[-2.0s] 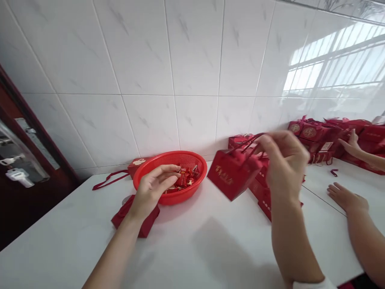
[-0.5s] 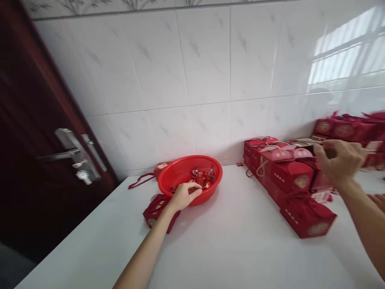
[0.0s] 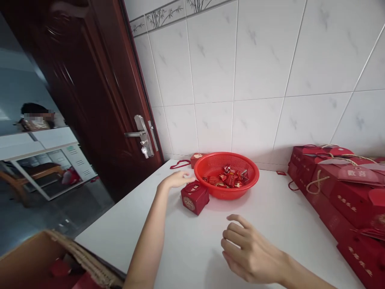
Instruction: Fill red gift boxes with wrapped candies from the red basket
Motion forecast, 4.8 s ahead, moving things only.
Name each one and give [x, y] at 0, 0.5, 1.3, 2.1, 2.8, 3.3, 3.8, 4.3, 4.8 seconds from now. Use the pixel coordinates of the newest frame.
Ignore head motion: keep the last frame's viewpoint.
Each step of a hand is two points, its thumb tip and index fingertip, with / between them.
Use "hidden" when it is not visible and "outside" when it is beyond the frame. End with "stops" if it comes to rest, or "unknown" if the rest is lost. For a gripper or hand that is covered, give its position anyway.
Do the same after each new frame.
red gift box with cord handles and round gold emblem: [195, 197] [203, 209] [234, 227] [233, 220] [241, 228] [229, 216] stops
left hand: [195, 178]/[190, 176] [203, 207]/[212, 195] [231, 207]/[216, 212] [227, 237]/[224, 213] [236, 252]/[233, 199] [221, 233]/[229, 196] [233, 186]/[236, 179] [221, 176]/[225, 170] [226, 170]/[226, 159]
right hand: [228, 249]/[225, 256] [219, 206]/[218, 206] [241, 203]/[242, 207] [239, 198]/[246, 206] [264, 228]/[248, 208] [249, 218]/[241, 203] [260, 188]/[255, 191] [266, 184]/[260, 186] [262, 186]/[257, 186]

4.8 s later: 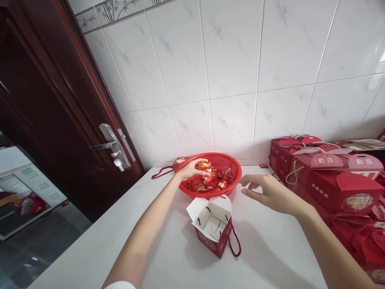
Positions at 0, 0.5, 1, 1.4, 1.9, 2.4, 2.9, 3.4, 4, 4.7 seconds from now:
red gift box with cord handles and round gold emblem: [212, 228] [212, 228] [212, 228] [212, 228] [212, 228] [212, 228] [212, 228] [212, 228] [212, 228] [228, 245]
handful of wrapped candies: [204, 168] [218, 171] [201, 171] [198, 174] [201, 175] [201, 182] [198, 182] [209, 194] [207, 227] hidden
red and gold wrapped candy: hidden [227, 182] [238, 176] [241, 177] [240, 177] [238, 183] [210, 233] [210, 233] hidden hidden
left hand: [208, 174]/[208, 162] [223, 179]/[223, 164] [202, 172]/[206, 166] [209, 164]/[206, 165] [212, 170]/[208, 172] [212, 189]/[212, 184] [209, 177]/[211, 176] [218, 181]/[215, 192] [198, 181]/[198, 185] [220, 248]/[217, 228]
right hand: [242, 188]/[238, 189] [226, 180]/[231, 182] [240, 171]/[246, 176] [242, 169]/[246, 173] [242, 167]/[242, 172] [239, 175]/[239, 180] [217, 199]/[214, 195] [216, 202]/[213, 196] [214, 206]/[209, 198] [228, 226]/[231, 212]

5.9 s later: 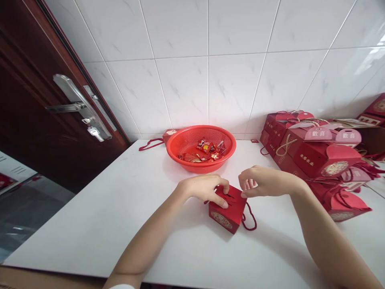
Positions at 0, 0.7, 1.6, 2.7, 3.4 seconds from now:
red gift box with cord handles and round gold emblem: [227, 209] [218, 197] [234, 191] hidden [367, 166]
left hand: [229, 208]/[224, 197] [220, 194]/[211, 191] [240, 185]/[236, 151] [214, 156]/[213, 156] [215, 157]/[213, 160]
right hand: [242, 196]/[247, 196] [244, 181]/[241, 176] [237, 162]/[237, 169] unknown

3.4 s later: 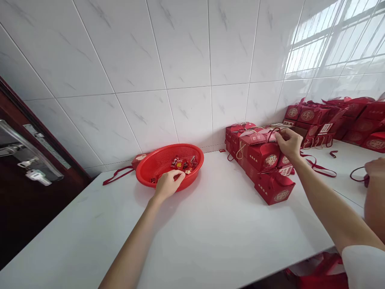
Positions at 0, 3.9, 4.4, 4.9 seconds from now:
right hand: [275, 133]/[278, 137] [192, 210]/[185, 211] [193, 211]/[187, 215] [192, 213]/[188, 218]

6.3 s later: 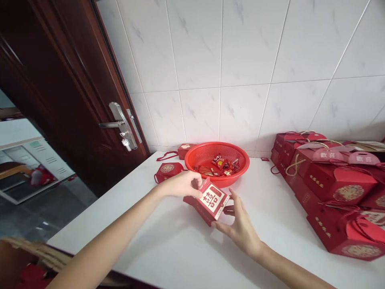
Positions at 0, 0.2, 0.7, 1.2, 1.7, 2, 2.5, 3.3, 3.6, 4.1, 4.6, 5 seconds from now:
red gift box with cream double-happiness panel: [208, 201] [214, 208] [219, 212] [222, 206] [219, 214] [220, 205] [215, 198] stops
left hand: [202, 196]/[197, 191] [202, 194]/[204, 195] [219, 225]/[224, 231] [222, 214]/[222, 206] [226, 229]/[215, 212] [223, 204]/[221, 192] [227, 176]/[234, 158] [214, 174]/[218, 157] [212, 170]/[216, 161] [218, 172]/[219, 168] [214, 179]/[219, 173] [214, 186]/[222, 183]
right hand: [214, 221]/[228, 188] [222, 228]/[233, 199] [238, 215]/[233, 209] [238, 202]/[234, 195] [225, 224]/[228, 196] [229, 209]/[229, 186] [235, 170]/[233, 166] [232, 157]/[232, 160] [235, 158]/[236, 160] [231, 172]/[229, 174] [229, 177]/[227, 182] [229, 181]/[227, 186]

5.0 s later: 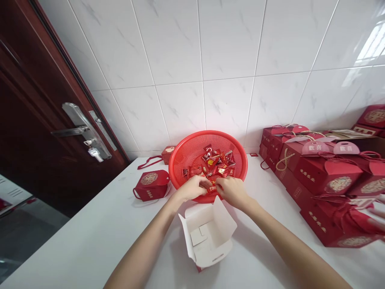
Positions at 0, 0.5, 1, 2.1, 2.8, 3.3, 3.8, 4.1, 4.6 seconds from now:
red wrapped candy: hidden hidden hidden hidden hidden hidden [219, 176] [223, 171] [229, 164]
left hand: [205, 194]/[214, 189] [208, 189]/[208, 174] [210, 186]/[213, 174] [221, 174]/[223, 176] [213, 171]/[217, 163] [216, 175]/[214, 166] [212, 185]/[214, 178] [212, 184]/[215, 176] [210, 172]/[212, 167]
right hand: [221, 185]/[219, 191] [219, 183]/[218, 187] [219, 180]/[215, 176] [224, 178]/[219, 165] [222, 165]/[220, 164] [213, 171]/[217, 168] [220, 172]/[222, 169] [224, 167]/[224, 166] [229, 159]/[231, 157]

